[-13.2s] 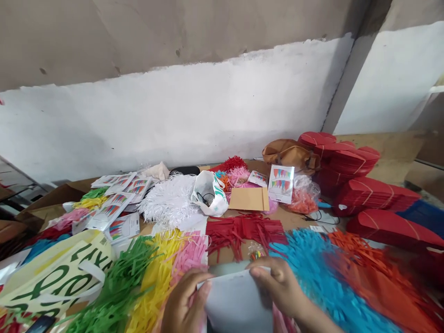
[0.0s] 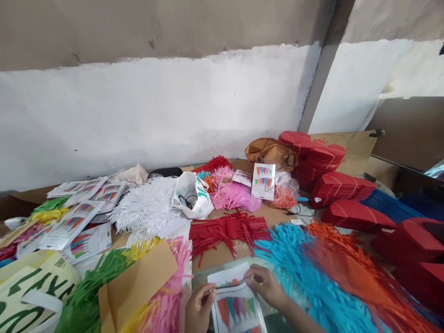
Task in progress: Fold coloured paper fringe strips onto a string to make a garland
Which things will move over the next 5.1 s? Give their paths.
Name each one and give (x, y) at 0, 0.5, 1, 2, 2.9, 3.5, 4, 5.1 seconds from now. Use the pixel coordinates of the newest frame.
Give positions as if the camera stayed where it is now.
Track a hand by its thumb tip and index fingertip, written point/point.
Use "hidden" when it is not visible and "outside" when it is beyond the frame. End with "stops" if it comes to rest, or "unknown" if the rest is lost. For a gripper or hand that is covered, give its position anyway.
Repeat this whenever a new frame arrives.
clear packet with printed garland card: (237, 309) (239, 316) (240, 322) outside outside outside outside outside
left hand: (214, 291)/(214, 288) (216, 287)/(214, 280) (220, 293)/(219, 295) (224, 306)/(223, 294) (221, 308)/(211, 289) (236, 306)/(232, 292) (237, 301)/(237, 285) (241, 312)/(242, 292)
right hand: (245, 279)/(244, 282) (247, 277)/(243, 264) (247, 278)/(248, 281) (237, 303)/(239, 305) (230, 318)/(233, 322) (243, 315)/(241, 297) (251, 307)/(251, 310) (253, 306)/(246, 309)

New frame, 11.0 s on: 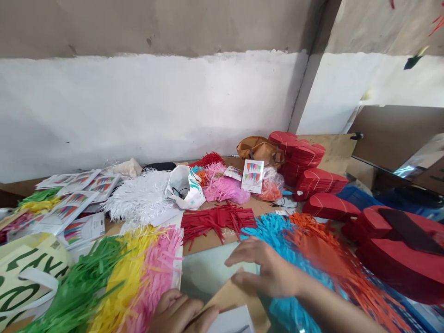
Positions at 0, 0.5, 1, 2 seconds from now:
clear packet with printed garland card: hidden (225, 310) (218, 278) (218, 270)
brown cardboard sheet: (234, 302) (223, 293) (223, 258) (214, 258)
right hand: (232, 285)/(225, 274) (226, 283)/(219, 285) (238, 243)/(235, 241) (221, 273)/(223, 276)

